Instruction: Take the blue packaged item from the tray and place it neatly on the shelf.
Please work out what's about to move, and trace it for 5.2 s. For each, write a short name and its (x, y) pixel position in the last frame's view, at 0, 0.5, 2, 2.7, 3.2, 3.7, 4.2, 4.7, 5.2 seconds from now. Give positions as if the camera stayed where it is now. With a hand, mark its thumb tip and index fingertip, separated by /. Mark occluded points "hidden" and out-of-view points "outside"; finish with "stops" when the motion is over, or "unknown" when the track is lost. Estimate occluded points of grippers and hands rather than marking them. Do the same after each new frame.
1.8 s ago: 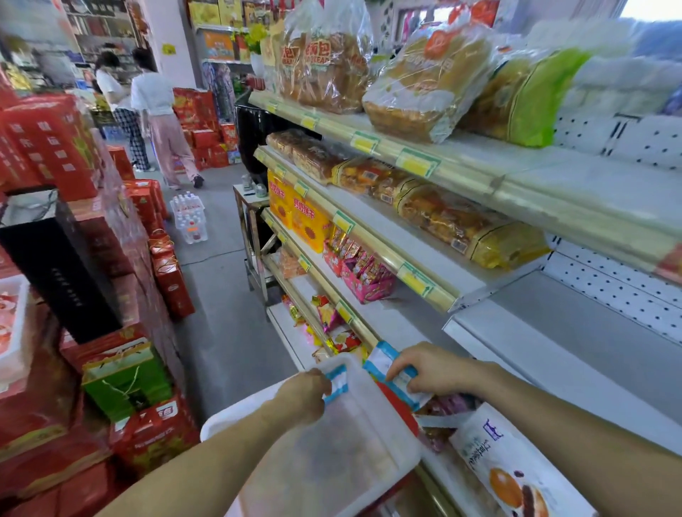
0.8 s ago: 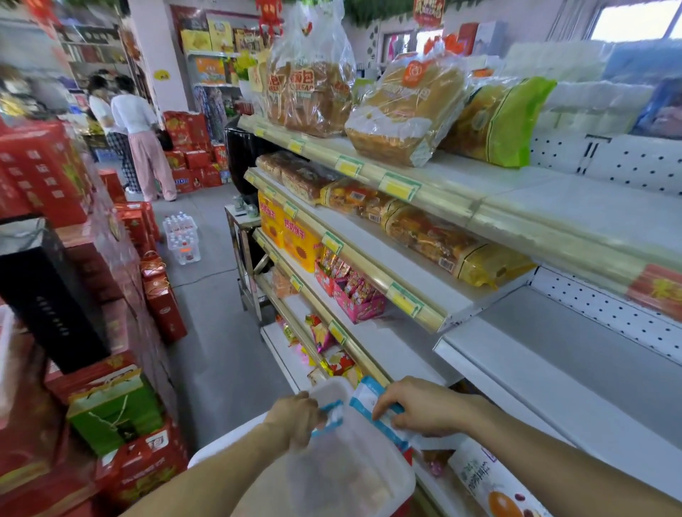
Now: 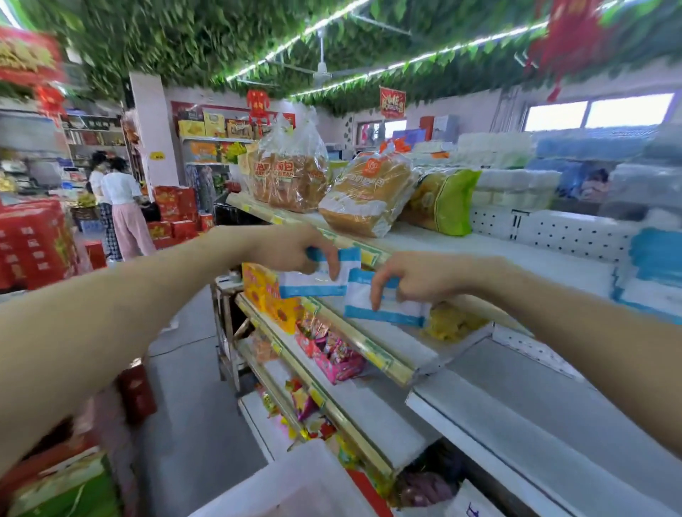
blue wet wipes packet: (318, 274) (466, 242) outside outside outside outside (673, 306) (670, 295) (672, 295)
blue wet wipes packet: (387, 298) (596, 255) outside outside outside outside stops
row of blue wipes packets: (652, 272) (652, 272) (652, 272) (652, 272) (652, 272) outside outside outside outside
left hand: (309, 268)/(334, 278) (465, 236)/(497, 249) outside outside outside outside (673, 308)/(663, 244) (669, 297)/(658, 247) (642, 296)/(666, 231)
right hand: (403, 294)/(373, 308) (623, 254)/(585, 264) outside outside outside outside outside outside outside

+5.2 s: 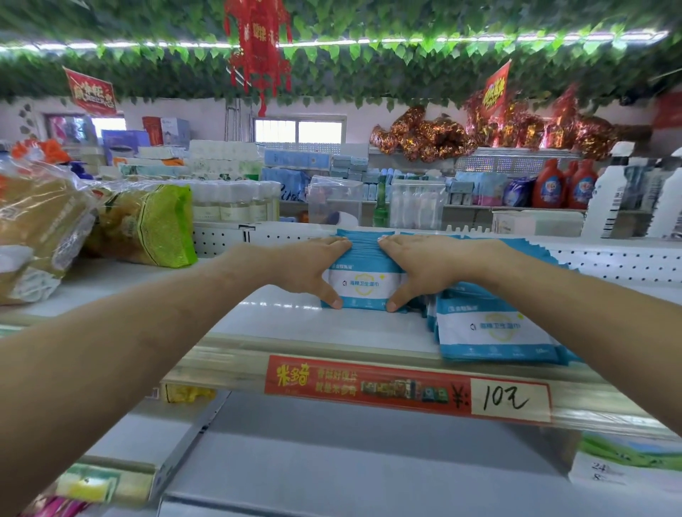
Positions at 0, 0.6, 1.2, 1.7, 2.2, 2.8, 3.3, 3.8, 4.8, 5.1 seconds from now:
blue wet wipes packet: (494, 328) (494, 328) (495, 330) (465, 298) (453, 293) stops
row of blue wipes packets: (364, 252) (375, 255) (388, 245) stops
row of blue wipes packets: (458, 272) (458, 272) (470, 275) (457, 261) (444, 256) stops
row of blue wipes packets: (527, 261) (527, 261) (527, 261) (527, 261) (527, 261) (527, 261) (567, 301) (564, 297) (522, 276) (525, 277)
left hand: (344, 300)/(347, 237) (369, 293)/(371, 228) (488, 342)/(474, 267) (462, 311)/(445, 261) (432, 315)/(426, 250) (428, 308)/(428, 245) (538, 305)/(511, 240) (575, 339)/(535, 271) (529, 306)/(502, 251) (538, 305)/(512, 245)
right hand: (386, 308)/(380, 238) (432, 282)/(420, 225) (531, 347)/(492, 268) (488, 318)/(473, 248) (474, 313)/(461, 245) (469, 309)/(460, 244) (574, 305)/(544, 247) (619, 345)/(563, 275) (591, 265)/(569, 245) (561, 229)/(549, 257)

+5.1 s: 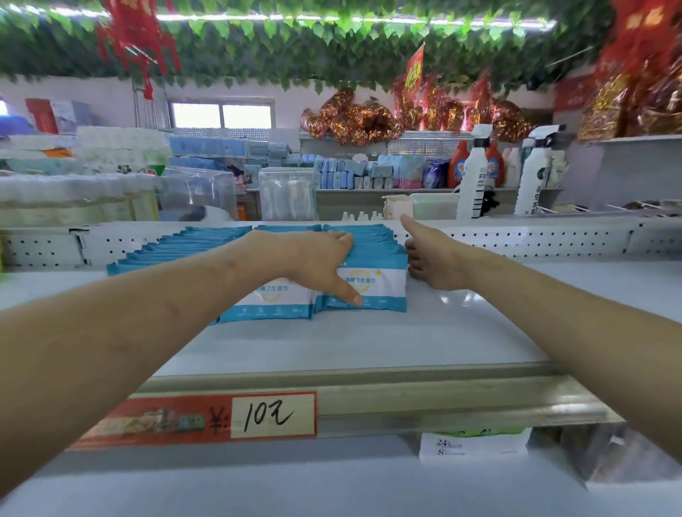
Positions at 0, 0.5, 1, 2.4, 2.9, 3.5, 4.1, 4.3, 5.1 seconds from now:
blue wet wipes packet: (179, 299) (179, 299) (179, 299) (179, 299) (179, 299) (179, 299) (179, 299) (179, 299) (166, 319)
row of blue wipes packets: (170, 250) (170, 250) (170, 250) hidden hidden (186, 258) (193, 271) (185, 252) (185, 252)
row of blue wipes packets: (365, 267) (366, 267) (367, 264) (367, 266) (366, 266) (341, 268) (253, 273) stops
left hand: (362, 297)/(353, 235) (364, 287)/(348, 242) (177, 213)/(174, 223) unknown
right hand: (396, 215)/(402, 242) (377, 205)/(357, 242) (368, 194)/(380, 202) (370, 226)/(374, 239) (359, 225)/(366, 238) (314, 256)/(334, 218) (195, 318)/(198, 245) (165, 323)/(172, 276) (145, 327)/(116, 309)

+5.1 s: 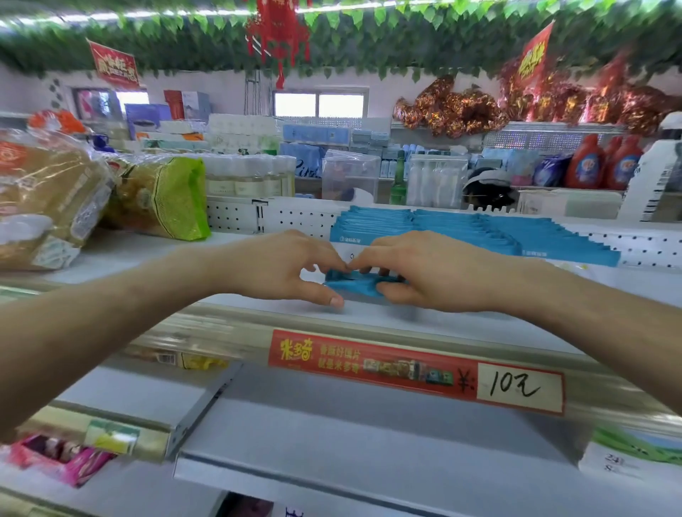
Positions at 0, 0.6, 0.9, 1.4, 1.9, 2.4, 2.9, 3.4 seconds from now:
blue wet wipes packet: (360, 285) (372, 265) (373, 266) (374, 267) (375, 267) (390, 269) stops
row of blue wipes packets: (370, 226) (370, 226) (370, 226) (377, 230) (386, 232) (380, 223) stops
row of blue wipes packets: (554, 243) (554, 243) (554, 243) (554, 243) (554, 243) (554, 243) (621, 260) (616, 257)
left hand: (344, 300)/(351, 275) (344, 249)/(331, 251) (342, 237)/(339, 212) (369, 289)/(375, 227) (409, 281)/(405, 211) (464, 292)/(456, 228) (512, 290)/(499, 216) (548, 292)/(534, 225)
right hand: (380, 288)/(353, 269) (383, 264)/(355, 259) (385, 256)/(360, 243) (381, 293)/(381, 229) (456, 280)/(444, 204) (485, 299)/(472, 241) (575, 296)/(547, 217) (575, 299)/(547, 227)

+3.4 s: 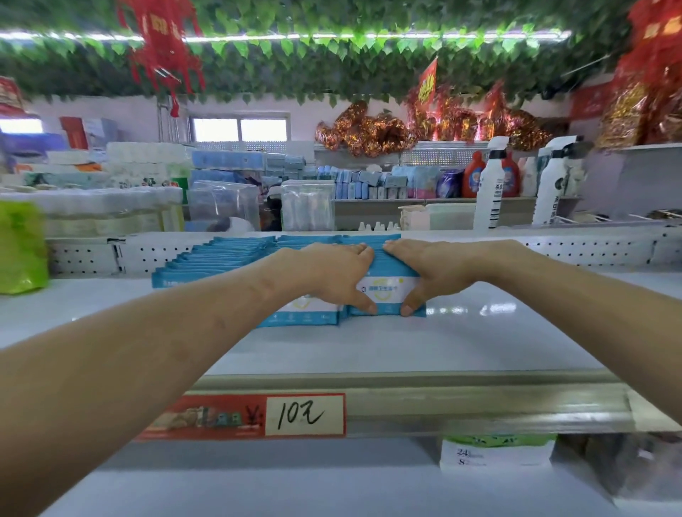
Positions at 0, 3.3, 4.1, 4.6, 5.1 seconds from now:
blue wet wipes packet: (298, 306) (261, 304) (296, 303) (296, 301) (301, 297)
row of blue wipes packets: (386, 276) (380, 291) stops
right hand: (399, 311)/(383, 246) (278, 299)/(254, 299) (309, 300)/(288, 300) (312, 316)/(310, 250) (323, 316)/(317, 249)

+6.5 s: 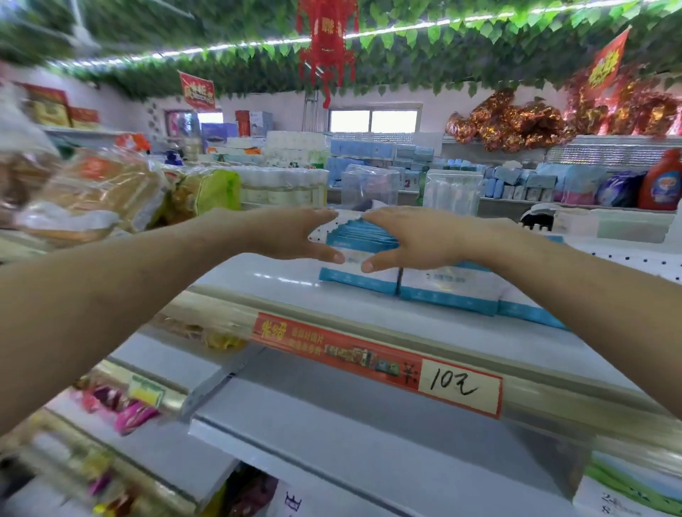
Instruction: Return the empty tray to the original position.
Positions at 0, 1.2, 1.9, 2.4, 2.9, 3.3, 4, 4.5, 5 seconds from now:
left hand: (346, 258)/(337, 211) outside outside outside outside/(135, 503) outside/(465, 482) unknown
right hand: (361, 265)/(362, 212) outside outside/(64, 516) (88, 491)/(69, 457) outside/(422, 476) outside unknown

